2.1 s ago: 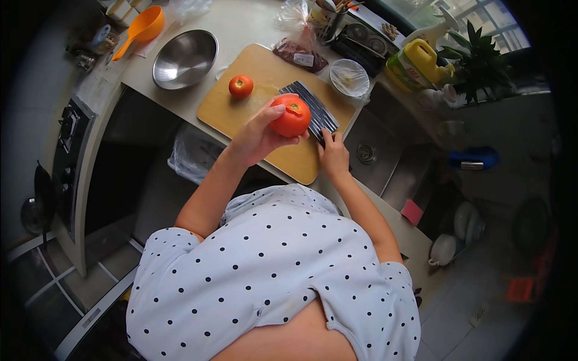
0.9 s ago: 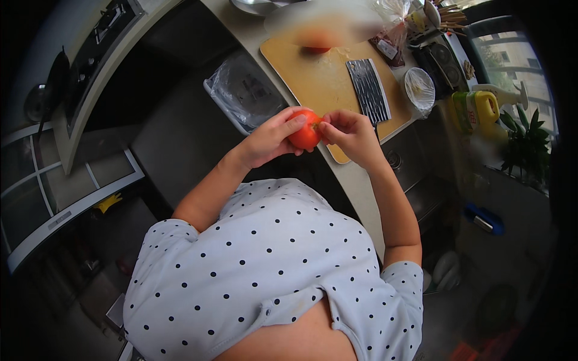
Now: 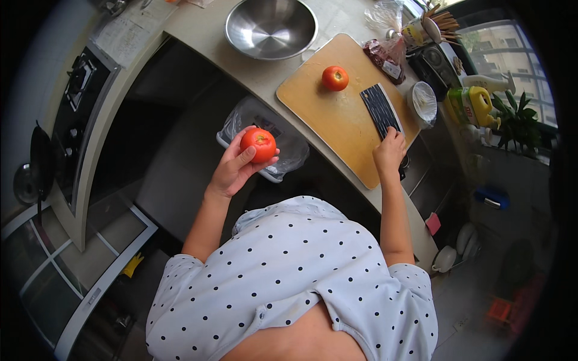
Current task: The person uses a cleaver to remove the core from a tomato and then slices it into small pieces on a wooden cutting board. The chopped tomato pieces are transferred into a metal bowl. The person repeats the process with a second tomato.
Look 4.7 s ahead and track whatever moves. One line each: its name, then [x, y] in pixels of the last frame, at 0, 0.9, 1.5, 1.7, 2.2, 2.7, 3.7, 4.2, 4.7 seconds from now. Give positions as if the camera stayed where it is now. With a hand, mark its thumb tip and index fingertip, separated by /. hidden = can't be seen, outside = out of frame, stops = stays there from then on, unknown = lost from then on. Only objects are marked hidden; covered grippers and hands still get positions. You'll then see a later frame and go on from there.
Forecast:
large red tomato: [258, 145] [371, 163] [376, 182] [376, 174] [373, 177] [380, 172] [378, 159] [380, 159] [382, 167]
black cleaver: [382, 114] [455, 147] [451, 147] [454, 146] [437, 139] [452, 147] [456, 147] [469, 163] [450, 147]
left hand: [255, 146]/[261, 130] [381, 189]/[371, 138] [386, 207]/[379, 155] [388, 200]/[377, 147] [386, 205]/[380, 151] [393, 201]/[386, 146] [393, 185]/[381, 130] [397, 186]/[382, 128] [394, 193]/[386, 137]
right hand: [379, 141]/[384, 130] [416, 181]/[407, 197] [417, 183]/[409, 199] [419, 183]/[411, 196] [419, 177]/[416, 193] [428, 180]/[421, 192] [427, 178]/[417, 191] [422, 188]/[411, 199] [427, 176]/[420, 196]

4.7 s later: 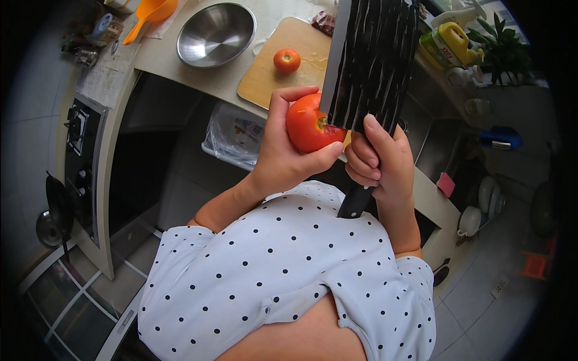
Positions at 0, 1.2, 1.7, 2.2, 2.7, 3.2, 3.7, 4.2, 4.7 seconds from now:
large red tomato: [315, 123] [312, 116] [310, 111] [306, 97] [309, 114] [309, 121] [279, 135] [235, 153] [212, 153]
black cleaver: [370, 68] [356, 73] [362, 69] [362, 66] [361, 90] [350, 89] stops
left hand: [339, 147]/[312, 91] [338, 139]/[312, 85] [337, 134]/[312, 80] [329, 116]/[301, 74] [279, 86]/[321, 102] [291, 94]/[317, 104] [271, 116]/[289, 120] [212, 139]/[240, 140] [193, 145]/[215, 141]
right hand: [371, 116]/[372, 142] [368, 112]/[374, 137] [370, 111]/[375, 136] [375, 103]/[377, 121] [364, 122]/[372, 109] [335, 117]/[339, 103] [297, 128]/[300, 122] [252, 125]/[247, 122] [235, 136]/[230, 130]

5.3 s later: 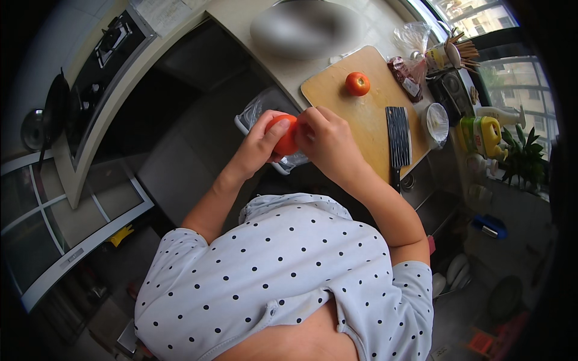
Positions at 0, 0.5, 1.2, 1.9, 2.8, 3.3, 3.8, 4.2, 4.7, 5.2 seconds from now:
large red tomato: [283, 134] [275, 138] [265, 129] [271, 137] [264, 126] [276, 131] [281, 134] [284, 136] [275, 130] [264, 125]
left hand: [285, 119]/[292, 123] [269, 123]/[287, 121] [252, 108]/[278, 125] [265, 127]/[280, 120] [251, 104]/[274, 122] [265, 104]/[283, 128] [273, 108]/[286, 129] [280, 111]/[291, 133] [260, 119]/[282, 111] [265, 125]/[271, 109]
right hand: [302, 130]/[306, 128] [304, 116]/[305, 114] [293, 124]/[287, 115] [299, 109]/[298, 111] [290, 126]/[288, 114] [292, 130]/[293, 120] [298, 132]/[300, 125] [301, 134]/[306, 129] [309, 112]/[305, 112] [289, 116]/[285, 112]

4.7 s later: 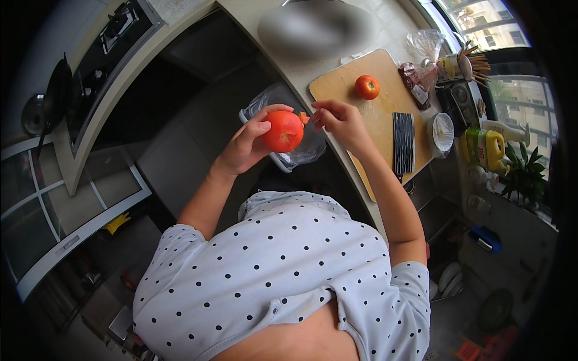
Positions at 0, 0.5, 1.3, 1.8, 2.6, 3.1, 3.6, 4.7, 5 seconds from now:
large red tomato: [282, 131] [270, 125] [254, 116] [264, 118] [277, 117] [286, 117] [292, 121] [300, 123] [299, 128]
left hand: [268, 119]/[290, 111] [272, 125]/[278, 108] [246, 114]/[251, 99] [254, 116]/[257, 101] [278, 129]/[264, 100] [280, 120]/[276, 98] [282, 118]/[282, 104] [291, 121]/[293, 102] [286, 133]/[299, 104]
right hand: [317, 113]/[313, 113] [296, 117]/[292, 112] [293, 126]/[293, 122] [288, 132]/[284, 129] [299, 118]/[302, 114] [311, 120]/[313, 115] [315, 124]/[317, 121] [328, 130]/[328, 120] [331, 133]/[327, 124]

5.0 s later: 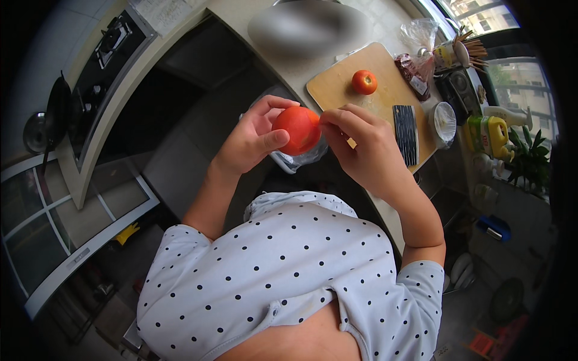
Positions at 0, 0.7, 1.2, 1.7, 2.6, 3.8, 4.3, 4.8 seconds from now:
large red tomato: [296, 130] [269, 122] [266, 120] [272, 126] [278, 137] [260, 112] [259, 113] [263, 118]
left hand: [283, 136]/[296, 105] [247, 107]/[278, 102] [256, 109]/[267, 102] [271, 122]/[278, 107] [257, 141]/[285, 114] [260, 117]/[249, 97] [258, 118]/[248, 98] [271, 131]/[254, 99]
right hand: [328, 132]/[324, 123] [316, 127]/[311, 121] [290, 119]/[288, 112] [295, 126]/[295, 117] [306, 119]/[301, 124] [293, 126]/[296, 123] [292, 129]/[295, 128] [284, 117]/[285, 109]

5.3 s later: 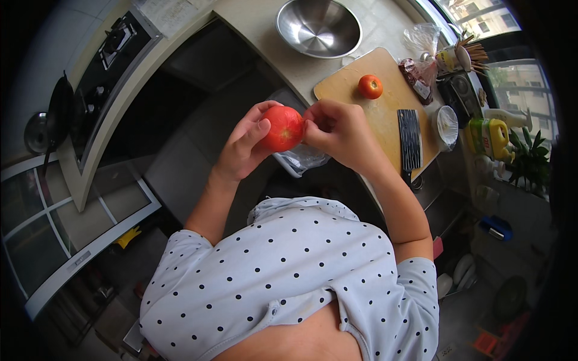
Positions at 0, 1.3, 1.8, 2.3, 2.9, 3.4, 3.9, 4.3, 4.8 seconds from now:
large red tomato: [281, 128] [280, 119] [287, 123] [291, 123] [275, 123] [280, 112] [289, 117] [293, 121] [262, 118]
left hand: [267, 118]/[279, 105] [289, 142]/[274, 96] [297, 148]/[282, 100] [297, 148]/[289, 100] [254, 105]/[287, 97] [296, 135]/[276, 90] [306, 146]/[287, 94] [276, 112]/[301, 103] [246, 105]/[281, 99]
right hand: [306, 129]/[309, 123] [305, 120]/[304, 111] [309, 123]/[313, 117] [312, 125]/[317, 118] [312, 123]/[312, 123] [307, 117]/[305, 111] [312, 118]/[316, 115] [320, 126]/[321, 127] [325, 128]/[323, 127]

